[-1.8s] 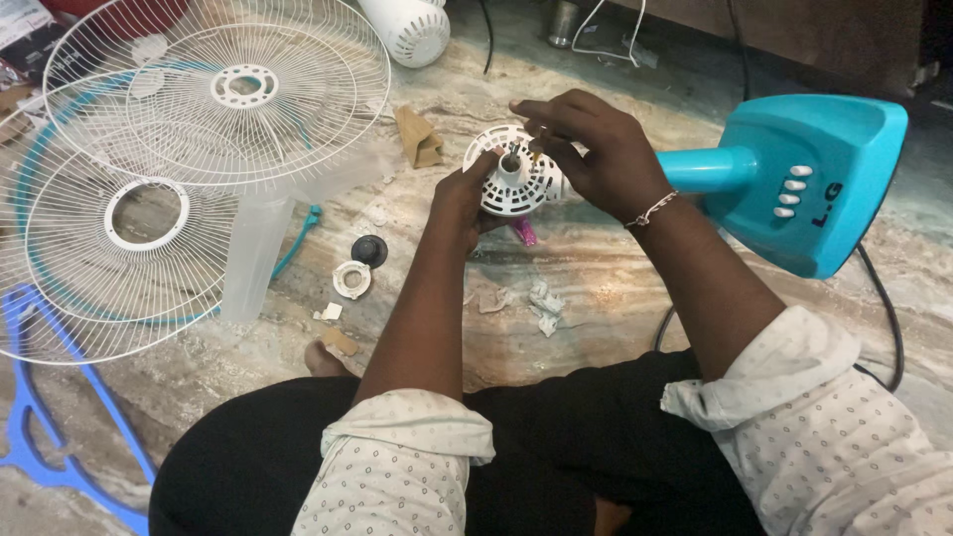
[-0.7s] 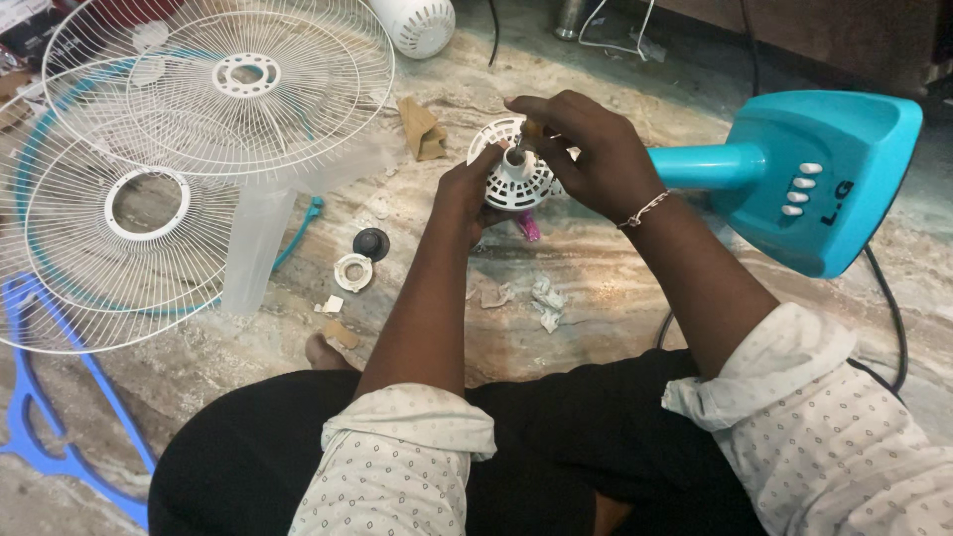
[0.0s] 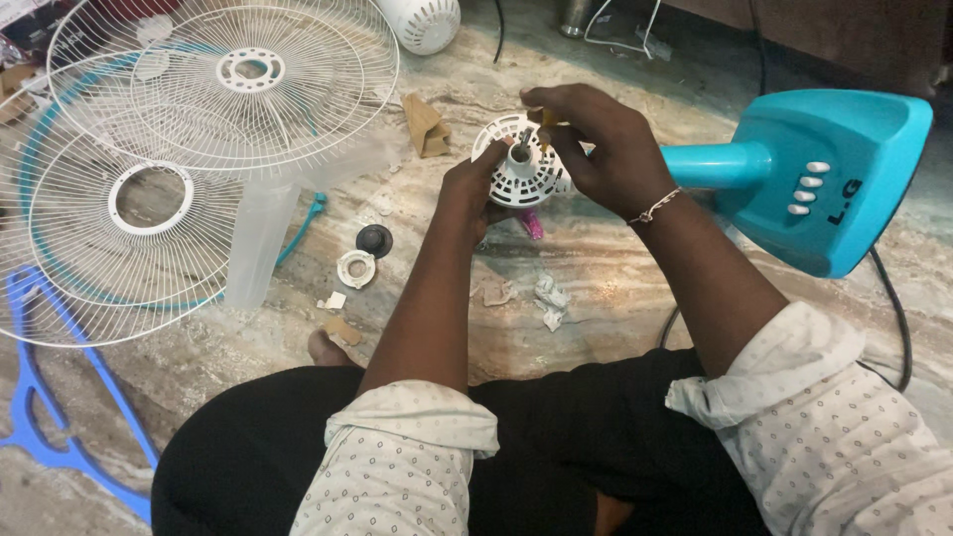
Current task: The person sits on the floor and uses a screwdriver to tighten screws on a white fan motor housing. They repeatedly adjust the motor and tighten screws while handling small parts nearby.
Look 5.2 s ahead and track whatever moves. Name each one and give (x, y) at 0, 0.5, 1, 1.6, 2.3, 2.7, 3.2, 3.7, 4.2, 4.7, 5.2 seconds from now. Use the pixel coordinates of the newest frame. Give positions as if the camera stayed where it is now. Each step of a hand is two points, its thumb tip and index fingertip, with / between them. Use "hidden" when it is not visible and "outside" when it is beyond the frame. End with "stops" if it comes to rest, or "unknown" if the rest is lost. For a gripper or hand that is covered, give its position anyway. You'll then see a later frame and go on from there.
yellow-handled screwdriver: (546, 124) (559, 127) (562, 127) (557, 124) (566, 122) (559, 123) (558, 124) (561, 127) (563, 129) stops
left hand: (504, 141)/(513, 155) (505, 144)/(513, 157) (502, 144)/(510, 157) (503, 144)/(511, 158) (504, 143)/(511, 159) (503, 142)/(511, 159) (502, 141)/(510, 157) (502, 137)/(513, 155) (499, 144)/(500, 167) (455, 241)/(454, 224) (456, 239)/(441, 223)
right hand: (546, 136)/(528, 97) (558, 120)/(550, 80) (550, 128)/(565, 106) (539, 143)/(538, 104) (570, 126)/(563, 79) (564, 129)/(561, 101) (546, 128)/(551, 100) (529, 164)/(548, 99) (520, 184)/(529, 149) (521, 181)/(530, 147) (518, 188)/(532, 158)

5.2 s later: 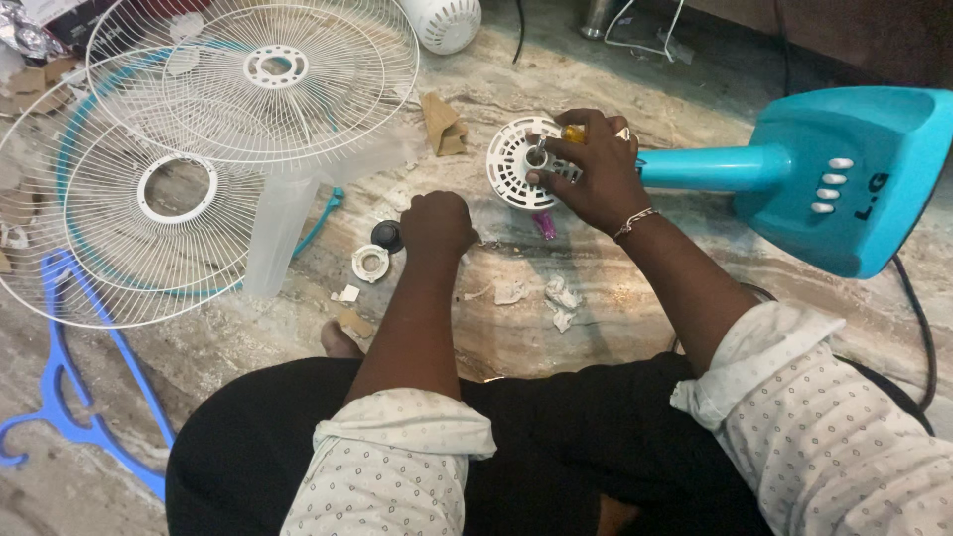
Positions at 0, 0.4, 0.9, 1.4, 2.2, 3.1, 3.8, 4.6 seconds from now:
white fan motor housing on teal stand: (532, 162) (532, 163) (534, 167) (533, 167) (531, 182) (550, 155) (547, 169) (548, 179)
yellow-handled screwdriver: (573, 134) (572, 137) (574, 139) (573, 139) (567, 132) (593, 103) (579, 119) (573, 123)
left hand: (467, 236)/(453, 221) (471, 160)/(468, 160) (500, 161)/(500, 159) (500, 168)/(492, 162) (505, 165)/(500, 163) (510, 149)/(512, 150) (514, 172)/(507, 174) (511, 199)/(505, 196)
right hand: (529, 187)/(543, 157) (533, 187)/(545, 159) (534, 193)/(538, 163) (530, 193)/(538, 164) (534, 207)/(529, 126) (538, 179)/(545, 120) (543, 226)/(548, 124) (551, 243)/(540, 134)

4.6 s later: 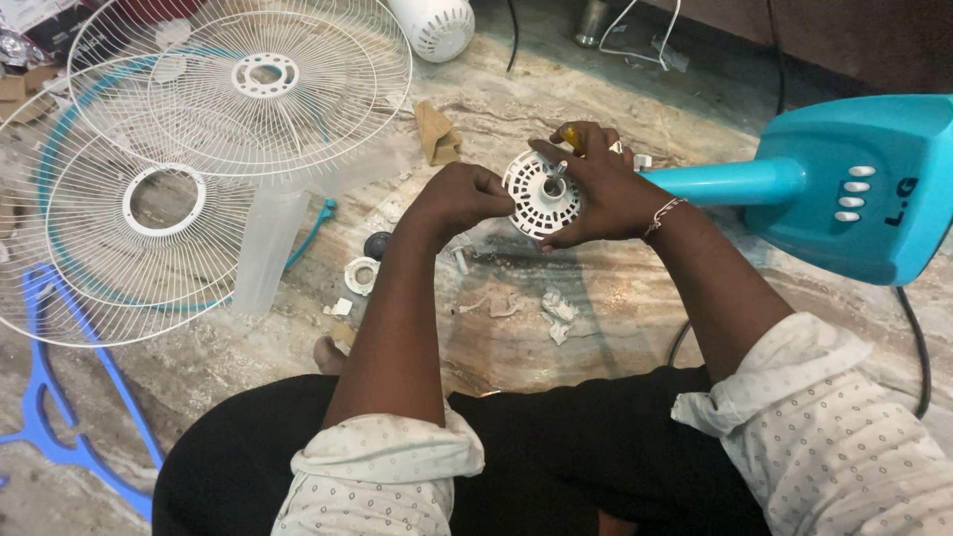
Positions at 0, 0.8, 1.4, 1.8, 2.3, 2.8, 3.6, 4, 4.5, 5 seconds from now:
white fan motor housing on teal stand: (545, 194) (543, 188) (540, 189) (541, 190) (542, 188) (541, 185) (552, 174) (549, 179) stops
yellow-handled screwdriver: (570, 137) (578, 133) (576, 134) (576, 134) (577, 133) (576, 130) (604, 101) (579, 124) (596, 105) (559, 122)
left hand: (508, 213)/(502, 210) (513, 194)/(511, 192) (519, 187)/(511, 188) (523, 185)/(500, 189) (525, 184)/(516, 180) (524, 180)/(513, 176) (524, 172)/(518, 170) (523, 175)/(510, 186) stops
right hand: (549, 258)/(536, 148) (540, 247)/(546, 140) (539, 250)/(548, 140) (541, 247)/(546, 140) (542, 247)/(547, 138) (540, 244)/(546, 136) (602, 126)/(617, 50) (576, 146)/(568, 91) (586, 120)/(589, 72) (551, 119)/(579, 77)

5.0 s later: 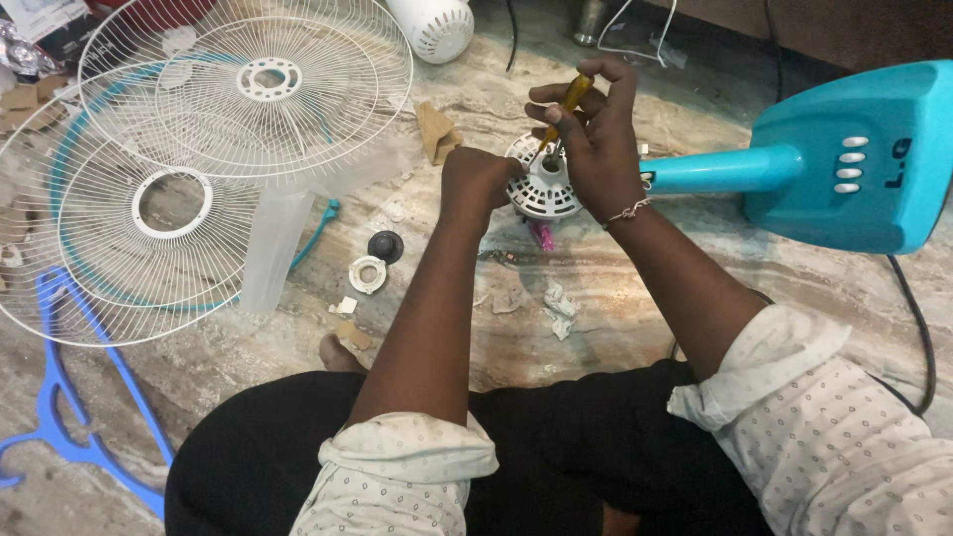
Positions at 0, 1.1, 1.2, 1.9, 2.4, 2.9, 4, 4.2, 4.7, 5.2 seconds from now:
yellow-handled screwdriver: (561, 113) (538, 118) (535, 120) (537, 126) (543, 117) (536, 127) (539, 124) (537, 121) (544, 121) (536, 124)
left hand: (524, 167)/(509, 182) (518, 171)/(512, 169) (516, 170)/(510, 168) (515, 167)/(511, 168) (517, 170)/(504, 152) (516, 176)/(510, 149) stops
right hand: (554, 110)/(582, 67) (527, 127)/(547, 79) (518, 129)/(536, 79) (532, 114)/(523, 61) (521, 127)/(522, 70) (527, 122)/(516, 71) (517, 130)/(518, 78) (529, 118)/(524, 58) (528, 116)/(526, 71) (535, 115)/(522, 63)

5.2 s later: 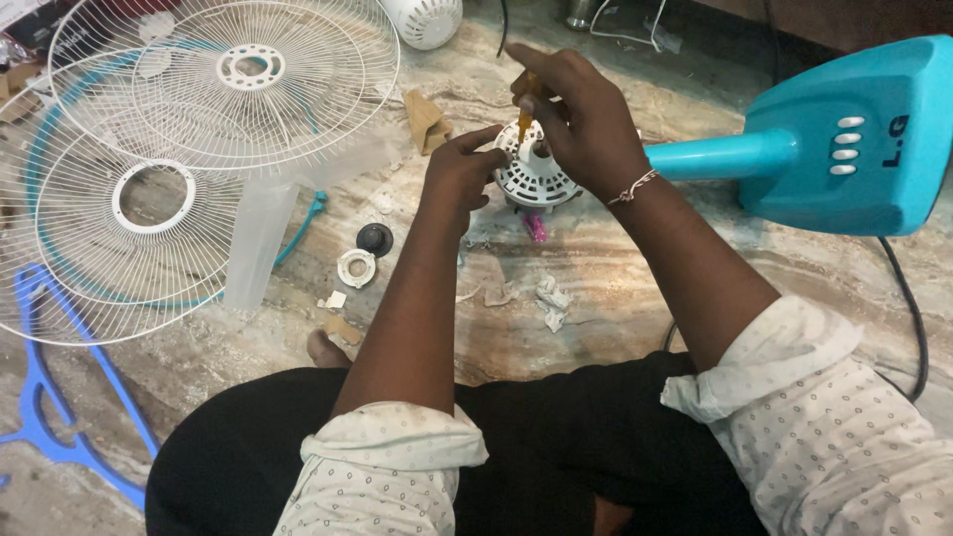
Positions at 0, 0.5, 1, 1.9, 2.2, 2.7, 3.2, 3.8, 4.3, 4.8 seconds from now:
white fan motor housing on teal stand: (536, 164) (536, 163) (534, 162) (535, 164) (535, 164) (536, 167) (539, 157) (531, 190) (532, 184) (536, 178)
yellow-handled screwdriver: (526, 113) (528, 117) (526, 118) (525, 112) (528, 110) (524, 118) (660, 45) hidden hidden hidden
left hand: (507, 159)/(502, 133) (504, 161)/(502, 133) (504, 158)/(500, 132) (500, 162)/(500, 136) (499, 161)/(498, 136) (501, 161)/(499, 138) (506, 158)/(515, 154) (505, 178)/(515, 156) (508, 154)/(516, 164) (511, 148)/(514, 171)
right hand: (524, 105)/(510, 50) (525, 111)/(503, 59) (514, 109)/(506, 71) (520, 111)/(508, 69) (524, 108)/(516, 59) (532, 103)/(504, 68) (648, 45)/(653, 16) (562, 174)/(553, 152) (560, 165)/(544, 136) (548, 171)/(548, 130)

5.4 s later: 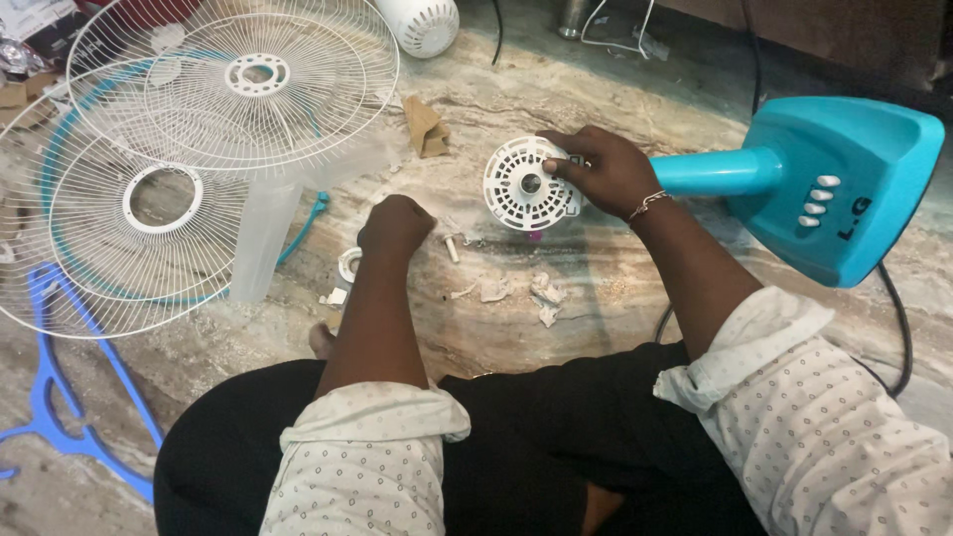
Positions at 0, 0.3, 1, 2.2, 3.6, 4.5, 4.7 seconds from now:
white fan motor housing on teal stand: (530, 183) (531, 176) (545, 155) (545, 154) (555, 136) (651, 59) (661, 50)
left hand: (429, 222)/(423, 222) (434, 245)/(442, 240) (535, 215)/(517, 180) (423, 216)/(425, 212) (524, 143)/(532, 154) (424, 217)/(413, 205) (443, 237)/(423, 219)
right hand: (547, 171)/(543, 134) (549, 163)/(545, 129) (573, 130)/(565, 110) (576, 130)/(568, 107) (579, 184)/(573, 93) (632, 122)/(685, 28) (633, 115)/(693, 19)

